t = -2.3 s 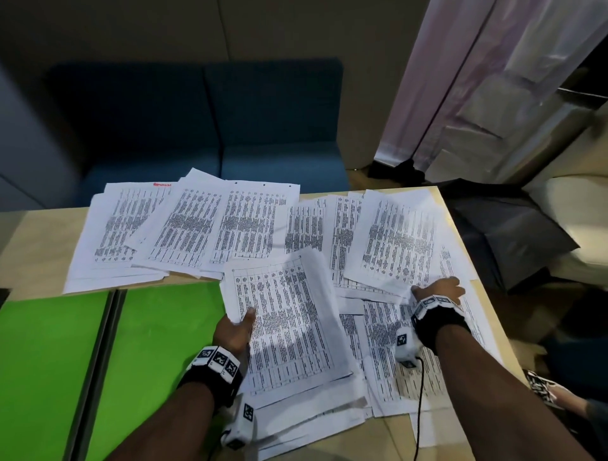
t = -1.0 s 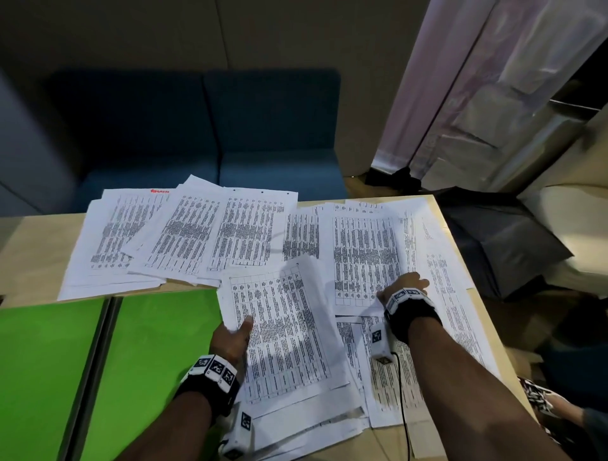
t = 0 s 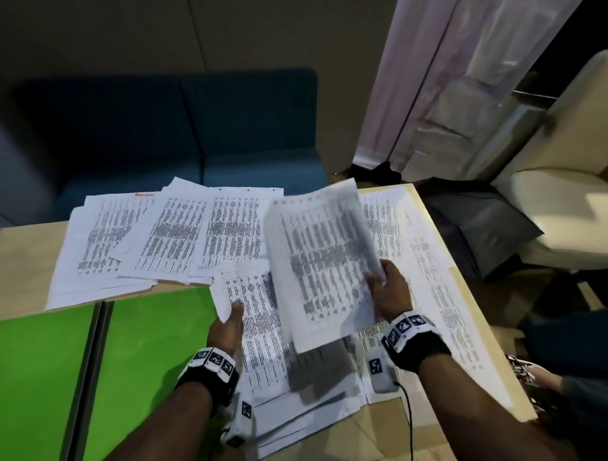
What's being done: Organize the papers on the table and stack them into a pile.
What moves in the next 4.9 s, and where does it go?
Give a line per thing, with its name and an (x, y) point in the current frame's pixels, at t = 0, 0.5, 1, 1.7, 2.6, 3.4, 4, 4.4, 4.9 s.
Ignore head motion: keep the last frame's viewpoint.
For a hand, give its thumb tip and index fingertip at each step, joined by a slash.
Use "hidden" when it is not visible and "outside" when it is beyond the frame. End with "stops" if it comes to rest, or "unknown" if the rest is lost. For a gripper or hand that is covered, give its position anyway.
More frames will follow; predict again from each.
thick stack of printed papers: (280, 347) (282, 337) (284, 333) (284, 330) (287, 330) (285, 355) (283, 333) stops
bunch of printed sheets: (323, 264) (288, 308) (292, 309) (287, 308) (292, 306) hidden hidden hidden hidden
bunch of printed sheets: (301, 233) (301, 233) (301, 233) (315, 235) (387, 303) (323, 273) (279, 300) stops
left hand: (239, 301)/(234, 311) (256, 313)/(217, 312) (252, 313)/(210, 314) (253, 308)/(209, 316) (252, 316)/(212, 321) (250, 305)/(220, 315) (264, 312)/(220, 321) (257, 317)/(217, 310) (267, 309)/(220, 304)
right hand: (368, 272)/(370, 271) (323, 315)/(329, 314) (348, 287)/(361, 277) (346, 268)/(354, 257) (412, 324)/(437, 307) (350, 286)/(360, 271) (324, 296)/(332, 274) (349, 303)/(378, 289) (367, 283)/(375, 272)

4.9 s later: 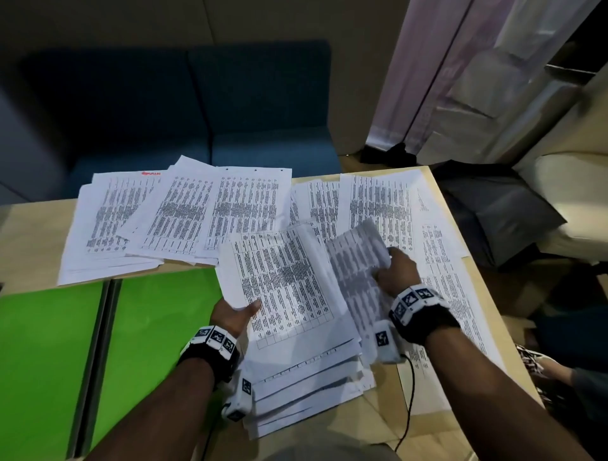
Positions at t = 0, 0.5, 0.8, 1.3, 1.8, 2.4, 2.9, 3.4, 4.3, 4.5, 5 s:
printed sheet with red IT in the corner: (363, 280) (383, 216) (386, 213) (380, 219) (358, 216) (286, 286) (287, 284) (286, 285) hidden hidden hidden
bunch of printed sheets: (321, 211) (321, 211) (321, 211) (321, 211) (321, 211) (321, 211) (321, 211) (340, 221) (406, 303) (407, 305) (434, 277)
printed table sheet: hidden hidden hidden hidden hidden (416, 249) (416, 249) (416, 249) (416, 249) (416, 249) (396, 213)
left hand: (272, 292)/(225, 285) (262, 299)/(233, 301) (266, 291)/(243, 302) (264, 295)/(245, 306) (265, 296)/(243, 302) (262, 291)/(228, 298) (259, 293)/(228, 298) (258, 298)/(242, 295) unknown
right hand: (375, 269)/(384, 258) (412, 205)/(422, 216) (411, 199)/(431, 196) (398, 243)/(407, 247) (384, 240)/(393, 236) (326, 276)/(334, 269) (367, 242)/(384, 239) (364, 248)/(380, 243) (448, 332)/(478, 317) (439, 328)/(478, 321) (495, 281)/(487, 268)

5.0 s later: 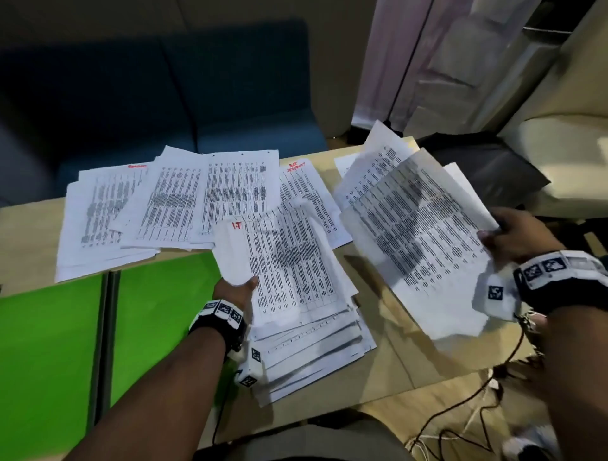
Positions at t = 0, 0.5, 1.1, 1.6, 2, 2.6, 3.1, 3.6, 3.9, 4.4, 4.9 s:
thick stack of printed papers: hidden (291, 291) (285, 320) (287, 288) (290, 287) (290, 287) (289, 287) (289, 289) (288, 289) (289, 295) (282, 295)
printed sheet with red IT in the corner: hidden (285, 262) (258, 268) hidden hidden hidden hidden hidden hidden hidden hidden
bunch of printed sheets: (423, 238) (410, 246) (294, 199) (260, 235) (271, 239) (272, 235) (272, 235) (274, 239) (275, 243) (268, 249) hidden
printed table sheet: (378, 169) (351, 213) (351, 213) (351, 213) (359, 225) (372, 193) (370, 185) (377, 204) (378, 219) (367, 174) (250, 278)
right hand: (480, 235)/(472, 224) (467, 249)/(464, 236) (354, 226)/(350, 208) (317, 240)/(316, 223) (383, 227)/(407, 213) (409, 191)/(421, 195) (393, 201)/(433, 195) (405, 218)/(424, 218) (419, 220)/(433, 210) (426, 174)/(440, 161) (318, 248)/(332, 229)

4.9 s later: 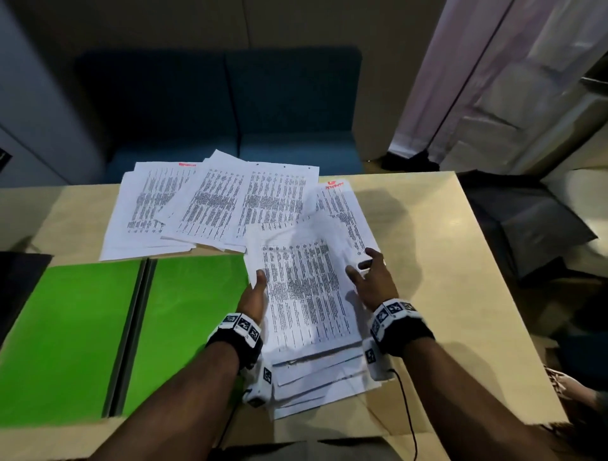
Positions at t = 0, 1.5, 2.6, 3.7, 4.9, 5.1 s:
thick stack of printed papers: (306, 309) (245, 312) (246, 321) (243, 325) (247, 323) (248, 325)
printed table sheet: (304, 290) (231, 309) (230, 317) (228, 323) hidden hidden
printed sheets marked FORM and IT: hidden (327, 310) (318, 310) (341, 222) (246, 311) (246, 311)
printed table sheets: hidden hidden hidden (335, 351) (320, 325) (317, 322)
left hand: (262, 264)/(258, 278) (207, 311)/(199, 308) (210, 318)/(188, 320) (208, 319)/(188, 319) (216, 314)/(195, 318) (213, 313)/(184, 314)
right hand: (348, 269)/(364, 252) (355, 303)/(354, 293) (338, 299)/(347, 274) (385, 191)/(396, 202) (326, 309)/(357, 291) (329, 307)/(350, 289)

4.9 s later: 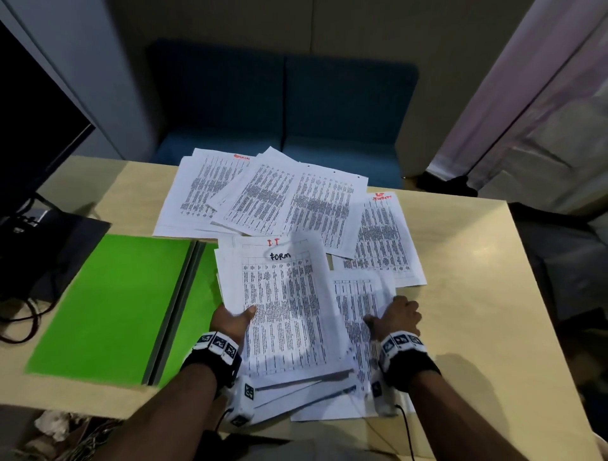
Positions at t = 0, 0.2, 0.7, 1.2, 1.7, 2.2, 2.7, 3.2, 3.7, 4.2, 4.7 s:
thick stack of printed papers: (285, 318) (286, 320) (286, 319) (273, 325) (281, 320) stops
printed sheets marked FORM and IT: (285, 306) (285, 307) (284, 306) (251, 306) hidden hidden hidden hidden hidden hidden hidden
printed table sheets: (361, 333) (359, 329) (385, 288) (313, 283) (282, 307) stops
printed sheet marked IT Support in red: (382, 238) (382, 238) (382, 238) (382, 238) (382, 238) (384, 230) (401, 269) (409, 279) (395, 291) (397, 285) (430, 205)
left hand: (258, 305)/(236, 304) (256, 303)/(227, 299) (259, 302)/(232, 305) (243, 286)/(238, 307) (253, 295)/(244, 298) (254, 300)/(242, 301) stops
right hand: (363, 318)/(397, 306) (367, 317)/(390, 303) (427, 257)/(426, 242) (352, 254)/(362, 241) (303, 288)/(325, 261) (353, 279)/(357, 255) (411, 286)/(436, 278) (432, 302)/(452, 289) (428, 304)/(445, 277) (435, 292)/(441, 274) (457, 234)/(457, 231)

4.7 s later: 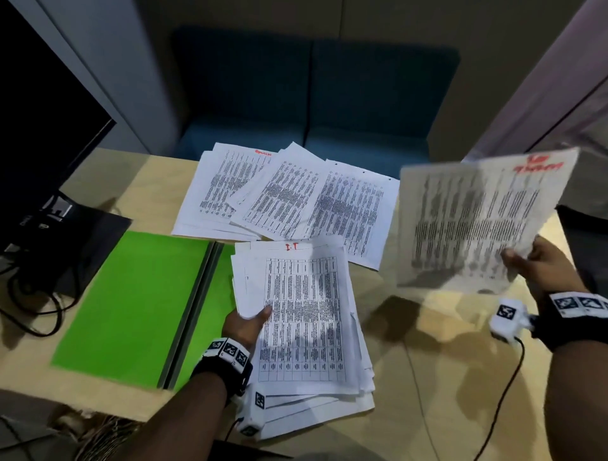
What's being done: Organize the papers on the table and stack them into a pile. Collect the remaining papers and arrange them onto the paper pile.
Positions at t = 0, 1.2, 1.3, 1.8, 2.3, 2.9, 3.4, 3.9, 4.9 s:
thick stack of printed papers: (299, 328) (300, 329) (302, 330) (303, 342) (306, 329) (376, 302) (399, 296) (395, 294) (389, 296)
printed table sheets: (303, 317) (302, 318) (303, 319) (294, 332) hidden hidden hidden hidden hidden
printed sheet marked IT Support in red: (475, 226) (343, 203) (355, 204) (350, 277) (299, 367) (397, 333) (416, 281) (407, 266) hidden
hole-punched printed sheet: (350, 211) (347, 200) (354, 198) (345, 258) hidden hidden hidden hidden hidden
printed table sheet: (287, 197) (287, 197) (287, 197) (287, 197) (287, 197) (287, 197) (293, 197) (291, 198) (394, 274)
left hand: (270, 307)/(261, 308) (269, 309)/(261, 306) (270, 310)/(261, 307) (270, 308)/(262, 312) (276, 317)/(265, 306) (328, 277)/(322, 262) (318, 250)/(307, 229) (297, 243)/(299, 230) (403, 333)/(411, 326)
right hand: (499, 252)/(499, 248) (374, 236)/(380, 235) (390, 235)/(398, 234) (379, 295)/(391, 278) (334, 335)/(361, 310) (411, 302)/(419, 295) (432, 294)/(441, 295) (430, 292)/(437, 295) (443, 272)/(433, 283)

